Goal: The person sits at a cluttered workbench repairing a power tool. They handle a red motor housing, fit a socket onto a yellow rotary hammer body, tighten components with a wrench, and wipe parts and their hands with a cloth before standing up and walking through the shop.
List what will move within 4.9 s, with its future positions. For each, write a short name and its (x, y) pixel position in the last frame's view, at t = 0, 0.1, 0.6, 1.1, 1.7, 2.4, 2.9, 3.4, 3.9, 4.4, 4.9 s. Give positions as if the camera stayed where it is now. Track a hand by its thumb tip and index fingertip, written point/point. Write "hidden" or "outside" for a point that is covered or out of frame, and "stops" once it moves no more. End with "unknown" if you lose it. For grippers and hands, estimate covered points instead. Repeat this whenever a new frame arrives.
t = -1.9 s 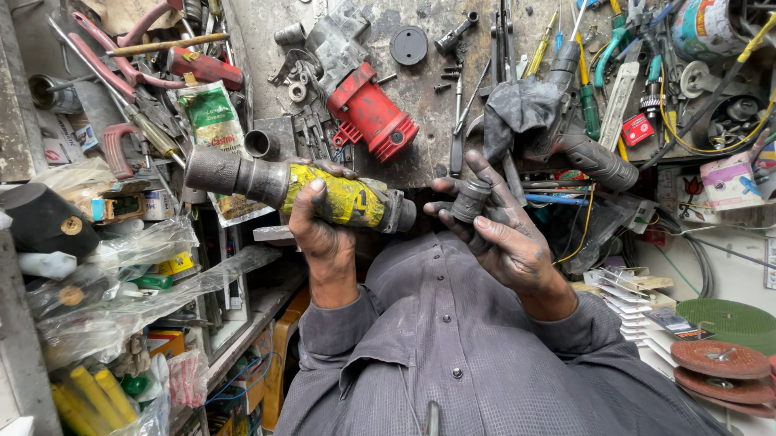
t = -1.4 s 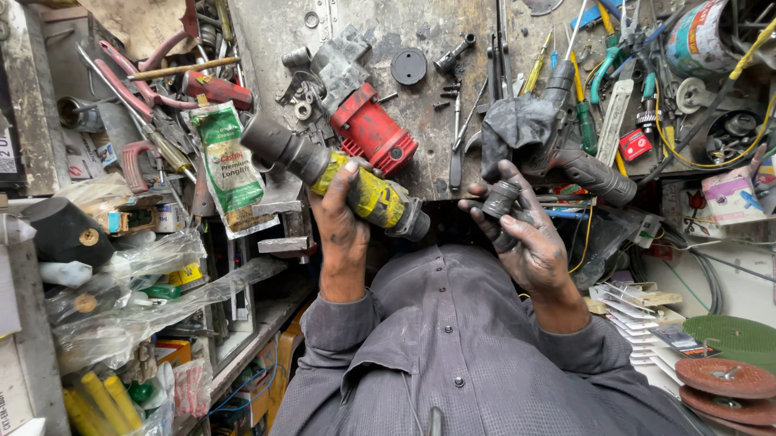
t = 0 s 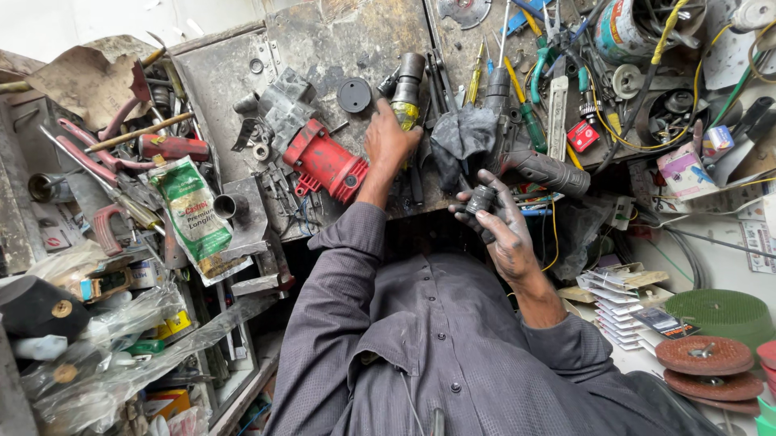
yellow rotary hammer body: (406, 107) (405, 105) (398, 116) stops
small grooved metal cylinder: (480, 201) (478, 198) (465, 191) (394, 214) (376, 262) (375, 256) (386, 208) hidden hidden hidden hidden
small dark grey rag: (463, 142) (463, 142) (463, 142) (463, 142) (463, 142) (463, 142) (468, 158) (412, 178) (395, 188) (414, 189) (406, 197)
left hand: (418, 130)/(386, 110) (419, 130)/(385, 108) (422, 160)/(402, 131) (398, 222)/(395, 198) (372, 280)/(365, 253) (377, 271)/(369, 247) (395, 221)/(381, 201) (413, 224)/(391, 194) (397, 207)/(369, 168) (389, 185)/(400, 160) (355, 193)/(387, 149)
right hand: (482, 215)/(481, 173) (478, 212)/(478, 171) (461, 203)/(465, 160) (407, 229)/(403, 200) (394, 251)/(394, 244) (458, 163)/(485, 131) (482, 172)/(469, 142) (427, 171)/(414, 149) (411, 182)/(397, 174) (410, 191)/(409, 173) (415, 208)/(406, 185)

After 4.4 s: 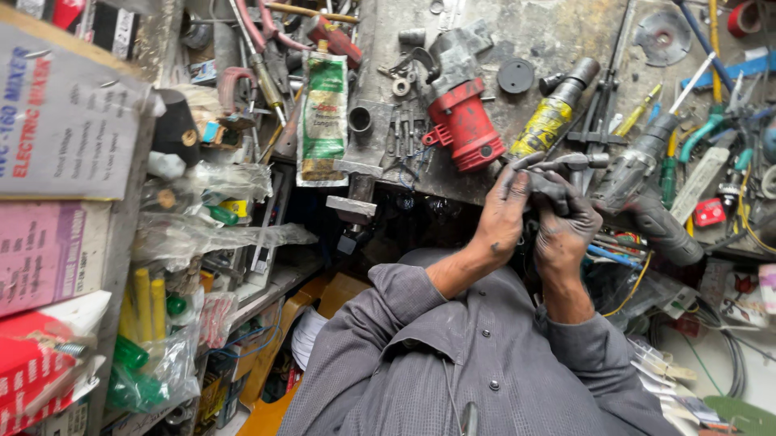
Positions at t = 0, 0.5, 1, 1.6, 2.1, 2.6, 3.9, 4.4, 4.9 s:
small dark grey rag: (546, 190) (544, 192) (584, 198) (536, 192) (538, 182) (517, 193) (523, 187) (591, 208) (582, 202)
left hand: (525, 175)/(541, 158) (502, 166)/(541, 141) (587, 207)/(578, 166) (523, 195)/(528, 154) (529, 223)/(518, 175) (517, 211)/(506, 177) (515, 195)/(529, 181) (447, 191)/(442, 175) (446, 183)/(442, 157)
right hand: (537, 191)/(546, 173) (543, 207)/(546, 182) (614, 184)/(587, 182) (526, 193)/(523, 178) (560, 189)/(550, 173) (528, 184)/(524, 184) (535, 193)/(525, 185) (641, 209)/(620, 176) (625, 204)/(618, 179)

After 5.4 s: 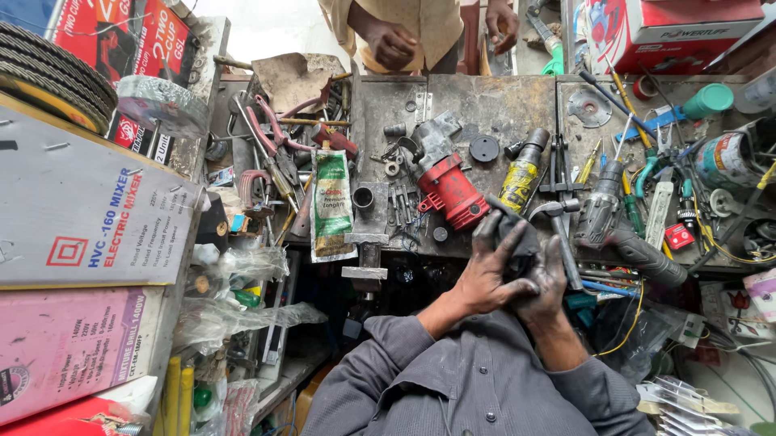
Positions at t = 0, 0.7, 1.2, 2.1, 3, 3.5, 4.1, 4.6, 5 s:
small dark grey rag: (515, 235) (477, 223) (487, 291) (520, 233) (498, 229) (466, 233) (475, 233) (533, 253) (534, 217)
left hand: (530, 277)/(518, 223) (460, 193)/(490, 197) (487, 210)/(507, 209) (528, 234)/(532, 229) (470, 206)/(488, 202) (469, 198)/(474, 220) (473, 191)/(481, 214) (524, 250)/(540, 203) (539, 224)/(529, 199)
right hand: (565, 238)/(515, 215) (615, 265)/(550, 206) (588, 271)/(546, 199) (508, 211)/(533, 190) (509, 232)/(566, 192) (458, 265)/(464, 248) (484, 279)/(465, 248) (597, 235)/(553, 198) (595, 253)/(546, 203)

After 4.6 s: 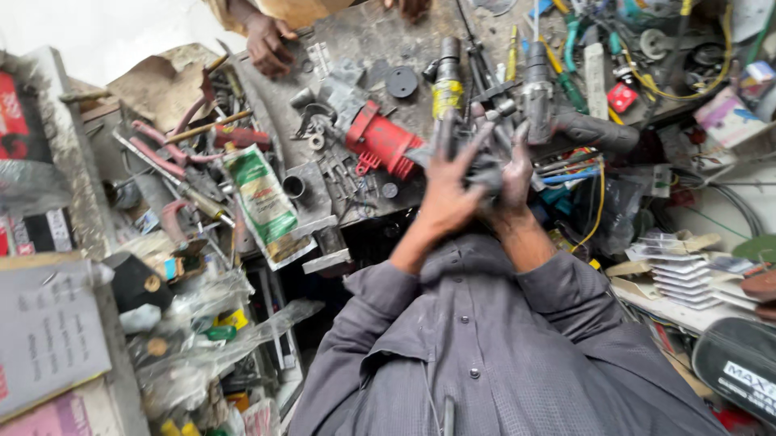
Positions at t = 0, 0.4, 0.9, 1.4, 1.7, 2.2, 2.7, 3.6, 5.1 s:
small dark grey rag: (479, 173) (468, 135) (473, 140) (493, 132) (493, 120) (449, 189) (468, 168) (433, 184) (485, 233)
left hand: (470, 174)/(467, 119) (478, 139)/(460, 116) (484, 147)/(466, 119) (555, 156)/(516, 97) (491, 111)/(491, 93) (460, 149)/(476, 142) (471, 165)/(430, 129) (441, 193)/(441, 150) (479, 231)/(487, 224)
right hand: (533, 129)/(481, 107) (532, 152)/(472, 116) (517, 160)/(465, 123) (500, 124)/(468, 97) (467, 127)/(477, 85) (454, 190)/(421, 176) (525, 109)/(454, 87) (529, 223)/(498, 179) (490, 269)/(487, 211)

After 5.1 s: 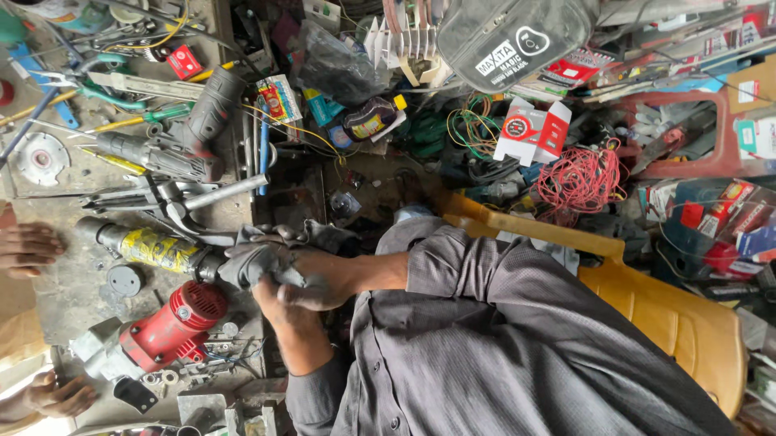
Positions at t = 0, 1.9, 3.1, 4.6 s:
left hand: (273, 259)/(275, 242) (225, 225)/(204, 213) (444, 237)/(455, 220) (574, 205)/(564, 200)
right hand: (282, 298)/(237, 264) (401, 188)/(376, 181) (564, 309)/(565, 297) (617, 310)/(608, 318)

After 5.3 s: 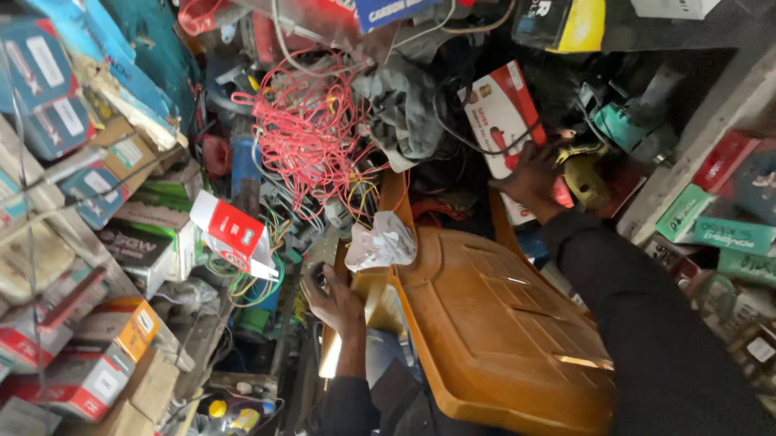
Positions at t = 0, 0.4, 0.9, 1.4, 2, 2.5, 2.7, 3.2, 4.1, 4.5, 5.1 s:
white box with red polisher pictures: (514, 136) (546, 126) (554, 121) (547, 107) stops
large grey-green cloth: (404, 111) (404, 111) (404, 111) (395, 114) (448, 81) (492, 115) (459, 174) (542, 146) (506, 40) stops
left hand: (327, 268)/(322, 266) (321, 273)/(316, 270) (315, 279)/(315, 275) (324, 280)/(322, 275) (334, 273)/(333, 270) (333, 273)/(333, 271) (334, 274)/(333, 271) (332, 274)/(334, 273) (326, 288)/(324, 282) (319, 300)/(321, 295) (325, 304)/(325, 300)
right hand: (482, 181)/(529, 128) (542, 146)/(592, 74) (575, 108)/(634, 83) (388, 159)/(412, 107) (480, 102)/(476, 86) (524, 132)/(532, 98) (479, 188)/(486, 144) (571, 156)/(593, 121) (501, 134)/(532, 109) (424, 150)/(428, 130) (429, 155)/(429, 111)

